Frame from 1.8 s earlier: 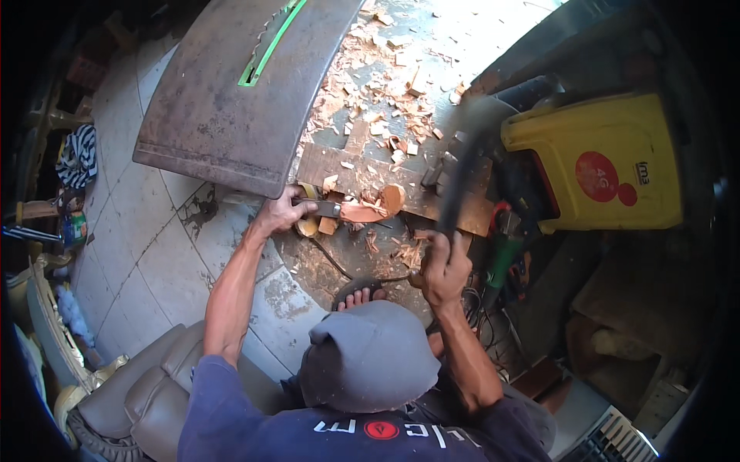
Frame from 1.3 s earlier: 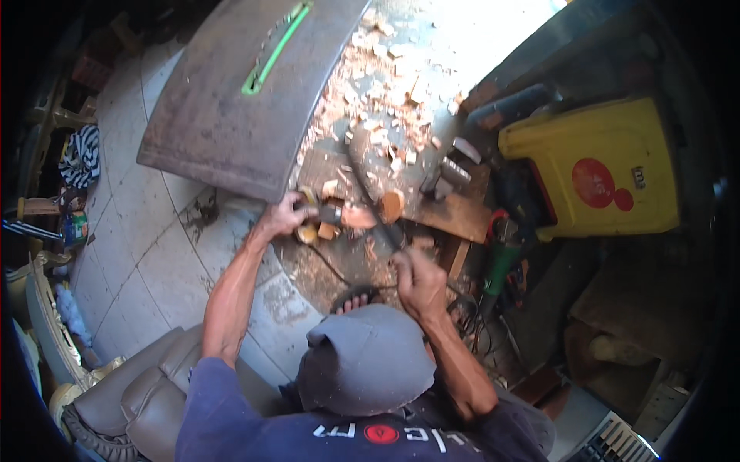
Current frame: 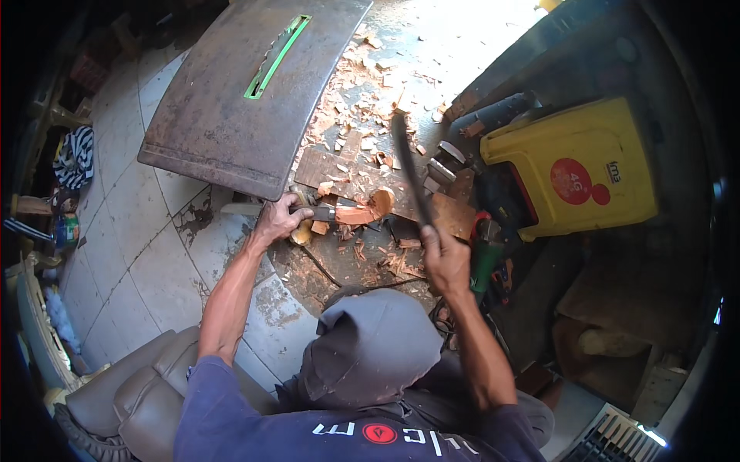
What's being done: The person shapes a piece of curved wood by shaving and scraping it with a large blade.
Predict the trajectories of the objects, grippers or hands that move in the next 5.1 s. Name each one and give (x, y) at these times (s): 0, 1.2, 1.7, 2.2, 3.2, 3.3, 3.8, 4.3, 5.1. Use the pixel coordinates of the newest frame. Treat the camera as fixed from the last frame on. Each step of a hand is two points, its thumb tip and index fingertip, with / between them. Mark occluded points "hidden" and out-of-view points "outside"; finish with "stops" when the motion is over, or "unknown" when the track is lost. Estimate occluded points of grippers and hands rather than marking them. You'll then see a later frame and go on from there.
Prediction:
machete with rough curved reddish wooden handle: (314, 214) (376, 158) (438, 139) (488, 182) (407, 148) (412, 145) (400, 157) (393, 208) (325, 207)
dark curved machete with smooth brown handle: (421, 202) (514, 276) (514, 276) (514, 276) (514, 276) (514, 276) (514, 276) (514, 276) (520, 255)
left hand: (310, 213)/(300, 211) (431, 206)/(403, 191) (492, 230)/(492, 217) (493, 236)/(485, 215) (447, 202)/(432, 189) (435, 181)/(419, 170) (417, 141)/(394, 166) (368, 192)/(377, 183) (327, 214)/(300, 221)
right hand: (426, 229)/(431, 241) (432, 247)/(459, 213) (437, 230)/(450, 231) (434, 251)/(451, 226) (460, 227)/(447, 229) (467, 225)/(459, 222) (419, 273)/(423, 237) (460, 274)/(458, 247) (497, 251)/(511, 242)

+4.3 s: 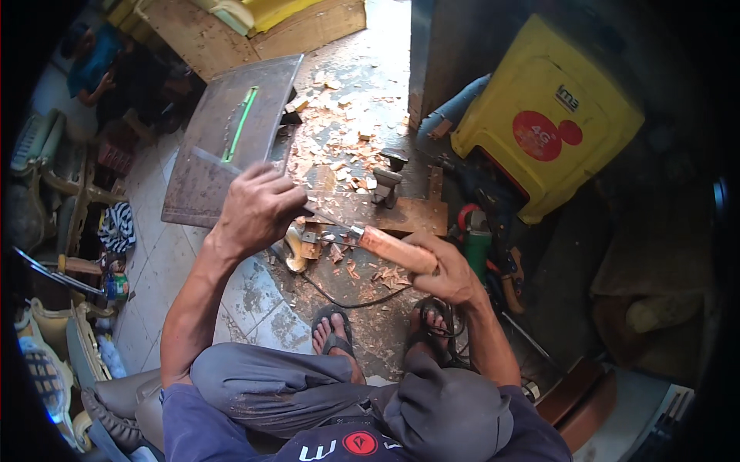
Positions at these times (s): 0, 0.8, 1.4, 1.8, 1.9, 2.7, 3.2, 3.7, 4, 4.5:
machete with rough curved reddish wooden handle: (321, 216) (274, 228) (284, 252) (294, 253) (296, 255) (309, 260) stops
dark curved machete with smooth brown handle: (503, 260) (502, 235) (500, 216) (342, 205) (328, 209) (351, 199) (341, 207) (341, 207) (336, 218) (331, 217)
left hand: (297, 207)/(300, 198) (274, 232)/(258, 242) (286, 252)/(293, 252) (297, 249)/(298, 250) (296, 258)/(292, 257) (305, 275)/(298, 267) (305, 277)/(299, 269) (306, 278)/(300, 268) (309, 283)/(302, 271) (308, 284)/(301, 272)
right hand: (420, 267)/(409, 240) (493, 241)/(507, 228) (500, 258)/(505, 244) (373, 244)/(368, 213) (366, 245)/(361, 214) (389, 240)/(381, 215) (382, 250)/(372, 221) (385, 251)/(375, 221) (387, 249)/(377, 218) (380, 244)/(372, 218)

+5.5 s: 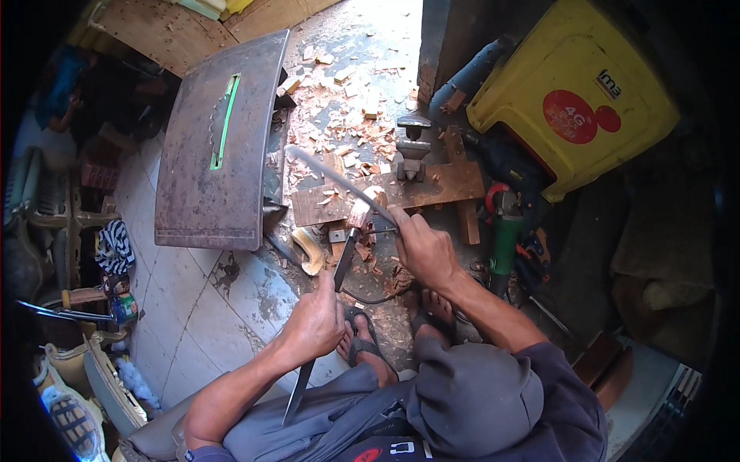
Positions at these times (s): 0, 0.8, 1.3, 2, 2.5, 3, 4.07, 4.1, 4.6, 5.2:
dark curved machete with smooth brown handle: (368, 201) (375, 203) (384, 199) (373, 208) (380, 202) (379, 205) (378, 202) (370, 198) (362, 204) (380, 201)
left hand: (340, 300)/(330, 287) (335, 292)/(328, 286) (335, 284)/(334, 280) (336, 288)/(340, 286) (336, 289)/(340, 287) (336, 291)/(341, 290) (341, 295)/(344, 295) (342, 295)/(344, 295) stops
right hand: (405, 235)/(400, 205) (403, 241)/(398, 216) (405, 236)/(399, 211) (402, 233)/(394, 205) (405, 234)/(400, 212) (407, 239)/(405, 221) stops

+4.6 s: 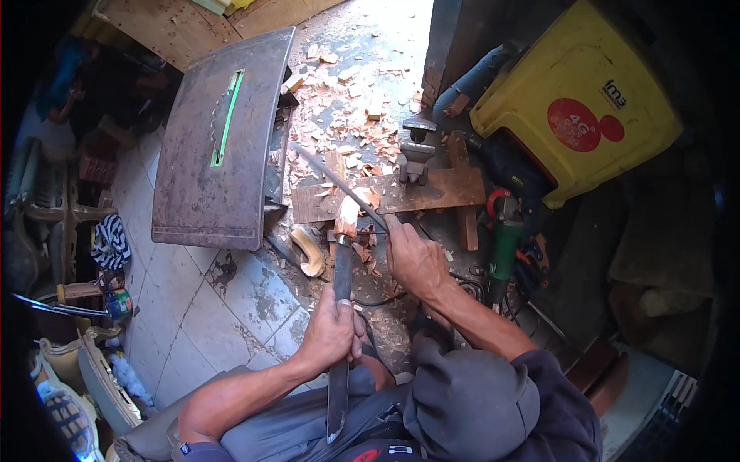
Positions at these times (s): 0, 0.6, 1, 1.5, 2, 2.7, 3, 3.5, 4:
machete with rough curved reddish wooden handle: (342, 290) (341, 286) (339, 291) (341, 290) (316, 274) (309, 262) (310, 265) (311, 261) (310, 258)
dark curved machete with smooth brown handle: (364, 206) (383, 203) (367, 209) (368, 212) (393, 207) (382, 213) (376, 228) (388, 210) (389, 209)
left hand: (348, 300)/(350, 300) (345, 296)/(349, 294) (345, 292)/(349, 292) (346, 295)/(350, 297) (310, 276)/(314, 295) (298, 266)/(288, 297) (298, 270)/(287, 301) (302, 262)/(293, 294) (301, 255)/(288, 291)
right hand: (402, 239)/(401, 229) (404, 236)/(405, 225) (402, 240)/(401, 226) (404, 241)/(405, 226) (415, 237)/(415, 214) (417, 243)/(409, 221) (424, 258)/(414, 233) (419, 242)/(415, 213) (427, 240)/(420, 209)

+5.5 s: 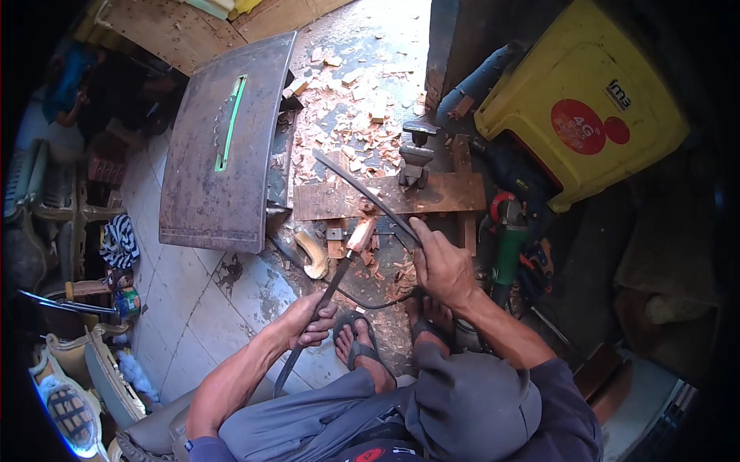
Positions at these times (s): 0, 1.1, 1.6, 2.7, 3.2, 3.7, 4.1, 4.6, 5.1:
machete with rough curved reddish wooden handle: (331, 289) (334, 291) (333, 288) (332, 281) (336, 276) (345, 272) (348, 280) (348, 276) (342, 274)
dark curved machete with smooth brown handle: (386, 211) (367, 221) (380, 212) (440, 217) (398, 213) (406, 209) (401, 218) (406, 217) (400, 219)
left hand: (329, 289)/(319, 314) (334, 294)/(324, 315) (333, 293)/(323, 317) (322, 275)/(325, 302) (331, 270)/(330, 295) (342, 279)/(338, 302) (345, 281)/(343, 304) (344, 279)/(342, 300) (340, 276)/(336, 301)
right hand: (418, 249)/(418, 219) (414, 250)/(406, 218) (419, 249)/(417, 218) (454, 258)/(456, 235) (426, 249)/(420, 228) (424, 239)/(426, 228) (412, 246)/(420, 248) (422, 243)/(428, 247) (418, 249)/(428, 249)

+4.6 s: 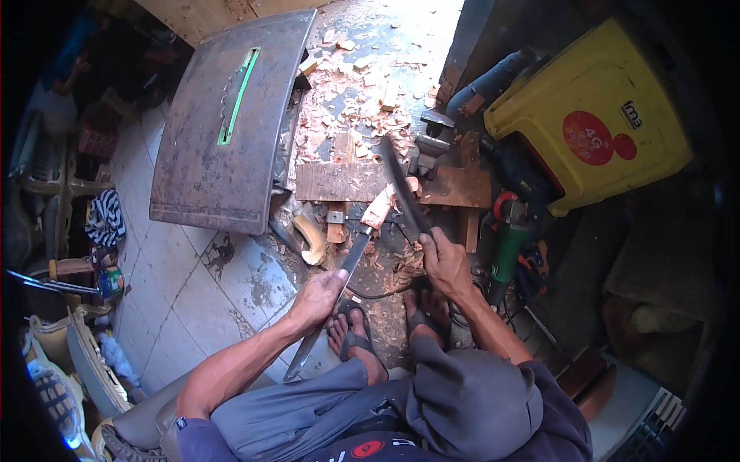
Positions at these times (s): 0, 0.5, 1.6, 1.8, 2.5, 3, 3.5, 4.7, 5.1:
machete with rough curved reddish wooden handle: (348, 266) (343, 264) (338, 262) (338, 258) (333, 254) (327, 250) (321, 252) (329, 212) (305, 197)
dark curved machete with smooth brown handle: (410, 208) (405, 210) (406, 203) (403, 203) (411, 199) (397, 196) (397, 195) (370, 143) (311, 119)
left hand: (344, 268)/(340, 290) (341, 265)/(335, 291) (336, 259)/(333, 286) (331, 258)/(333, 283) (329, 258)/(338, 281) (322, 253)/(332, 278) (317, 254)/(327, 279) (363, 254)/(368, 241) (230, 236)/(216, 160)
right hand: (425, 236)/(430, 240) (421, 241)/(430, 242) (423, 235)/(430, 232) (422, 234)/(426, 230) (421, 226)/(429, 224) (423, 223)/(430, 216) (424, 222)/(430, 216) (335, 201)/(343, 164) (291, 206)/(289, 149)

